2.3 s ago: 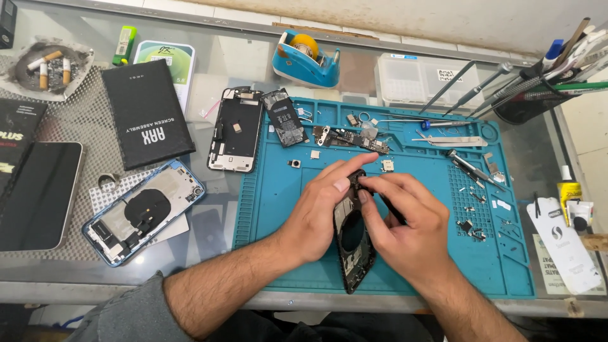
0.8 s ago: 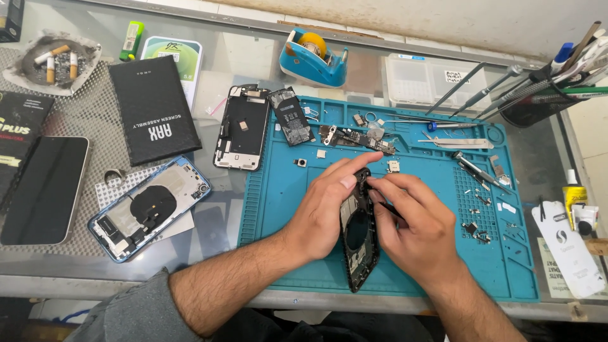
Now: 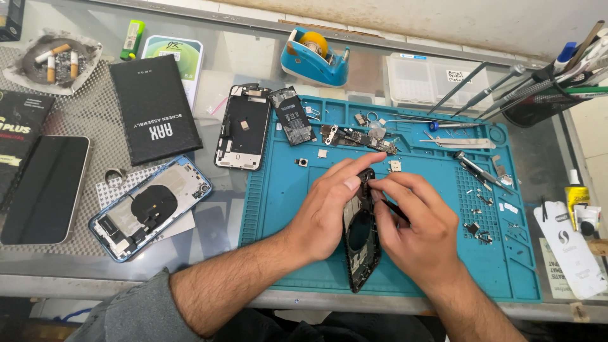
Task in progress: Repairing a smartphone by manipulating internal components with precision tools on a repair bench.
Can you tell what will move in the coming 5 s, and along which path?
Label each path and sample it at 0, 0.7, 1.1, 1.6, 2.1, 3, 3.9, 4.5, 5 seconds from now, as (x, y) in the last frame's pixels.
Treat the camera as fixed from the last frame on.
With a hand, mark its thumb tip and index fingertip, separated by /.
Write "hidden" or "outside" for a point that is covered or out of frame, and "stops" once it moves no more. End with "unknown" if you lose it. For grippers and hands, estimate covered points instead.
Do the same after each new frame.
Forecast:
black pointed tool: (396, 211) (405, 205) (433, 196) (484, 179) (461, 175) (481, 144) (464, 136) hidden hidden
tiny square metal part: hidden hidden (390, 182) (442, 166) (440, 168) stops
left hand: (349, 179)/(384, 148) (355, 180)/(388, 152) (349, 178)/(383, 154) (349, 159)/(383, 162) (362, 173)/(393, 169) (349, 164)/(399, 170) (339, 151)/(399, 193) (344, 152)/(402, 196) (346, 152)/(401, 195)
right hand: (380, 187)/(370, 183) (382, 189)/(380, 190) (399, 188)/(397, 185) (450, 173)/(449, 178) (443, 172)/(442, 164) (482, 149)/(471, 132) (474, 144)/(468, 134) (465, 142)/(462, 135) (458, 147)/(456, 140)

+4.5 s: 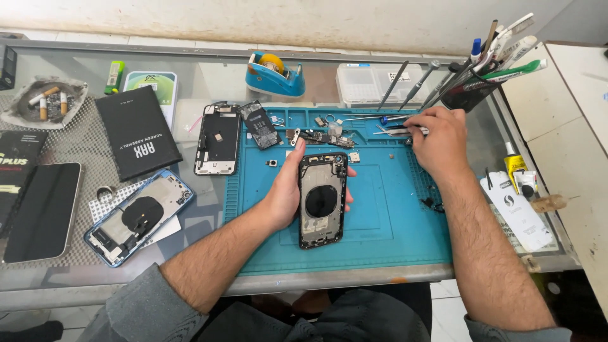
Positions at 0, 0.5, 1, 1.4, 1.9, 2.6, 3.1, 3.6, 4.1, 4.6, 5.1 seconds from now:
black phone housing: (322, 200) (318, 198) (316, 195) (317, 183) (346, 165) (347, 164) (320, 205) (321, 215) stops
blue phone housing: (139, 218) (139, 218) (139, 218) (139, 218) (139, 218) (139, 218) (139, 218) (155, 209) (155, 203) (140, 186) (142, 183)
thin metal pry blade: (399, 131) (396, 132) (403, 107) (389, 128) (371, 157) (355, 151) hidden hidden hidden hidden hidden
left hand: (299, 142)/(353, 174) (299, 142)/(352, 173) (298, 144)/(344, 171) (285, 143)/(326, 140) (331, 174)/(318, 132) (318, 170)/(316, 133) (167, 166)/(171, 130) (182, 227)/(134, 193) (175, 221)/(140, 177) (46, 233)/(157, 172) (37, 223)/(177, 152)
right hand: (413, 130)/(409, 124) (406, 134)/(404, 128) (412, 121)/(409, 112) (318, 211)/(335, 157) (367, 182)/(344, 179) (371, 170)/(333, 180) (330, 239)/(323, 188) (330, 244)/(326, 194) stops

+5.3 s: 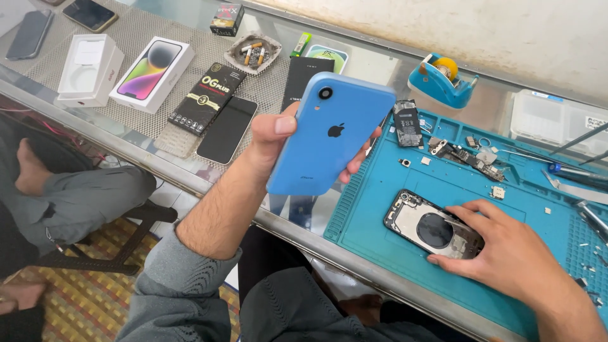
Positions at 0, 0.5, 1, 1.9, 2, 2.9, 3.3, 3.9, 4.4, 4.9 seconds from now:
black phone housing: (433, 229) (433, 229) (433, 228) (433, 226) (432, 226) (477, 186) (461, 195) (469, 205) (477, 209) (453, 200)
blue phone housing: (331, 133) (344, 138) (307, 153) (297, 141) (296, 140) (294, 145) stops
thin metal pry blade: hidden hidden (457, 225) (456, 224) (455, 224) (494, 190) (516, 171) (515, 190) (517, 197) (526, 185)
black screen assembly sleeve: (306, 72) (306, 72) (306, 72) (310, 85) (311, 84) (318, 84) stops
left hand: (292, 126)/(373, 118) (333, 132)/(358, 148) (330, 168)/(305, 137) (319, 147)/(285, 128) (319, 147)/(283, 131) (460, 152)/(499, 160) (455, 144)/(501, 176) (463, 162)/(501, 188) (492, 168)/(504, 208) (447, 149)/(491, 186)
right hand: (432, 261)/(447, 210) (431, 259)/(446, 211) (431, 260)/(446, 209) (431, 257)/(446, 209) (432, 258)/(447, 210) (459, 212)/(503, 177) (502, 193)/(514, 178) (495, 194)/(502, 185) (496, 194)/(495, 191) (529, 193)/(527, 179)

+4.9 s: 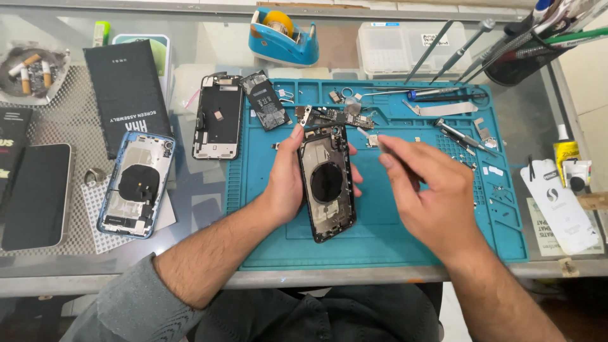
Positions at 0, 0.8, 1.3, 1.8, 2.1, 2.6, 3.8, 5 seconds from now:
black phone housing: (327, 182) (338, 186) (341, 188) (339, 190) (339, 191) (341, 194) (342, 196) (341, 200)
thin metal pry blade: (380, 145) (362, 172) (369, 178) (366, 179) (365, 176) (367, 178) (369, 184) (370, 186)
left hand: (299, 131)/(356, 151) (309, 137)/(360, 147) (309, 136)/(364, 144) (308, 136)/(358, 143) (308, 135)/(360, 144) (307, 134)/(362, 144) (310, 140)/(367, 151) (309, 142)/(370, 159)
right hand: (385, 153)/(379, 139) (364, 187)/(365, 175) (375, 187)/(371, 173) (375, 189)/(371, 175) (373, 190)/(370, 175) (375, 191)/(370, 176) (375, 191)/(370, 178) (377, 191)/(369, 181)

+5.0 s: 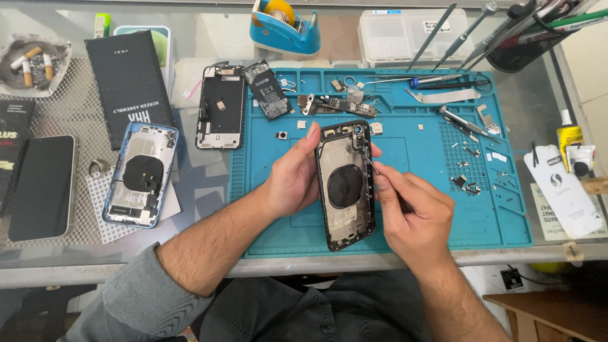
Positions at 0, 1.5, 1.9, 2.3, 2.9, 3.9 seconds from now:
black phone housing: (345, 185) (324, 191) (324, 191) (327, 189) (334, 188) (338, 187)
left hand: (313, 127)/(374, 143) (313, 114)/(370, 165) (314, 116)/(367, 167) (317, 119)/(366, 173) (325, 121)/(379, 165) (318, 120)/(378, 158)
right hand: (381, 176)/(373, 165) (380, 187)/(374, 184) (375, 187)/(370, 182) (375, 184)/(370, 179) (372, 186)/(374, 178) (367, 182)/(368, 169)

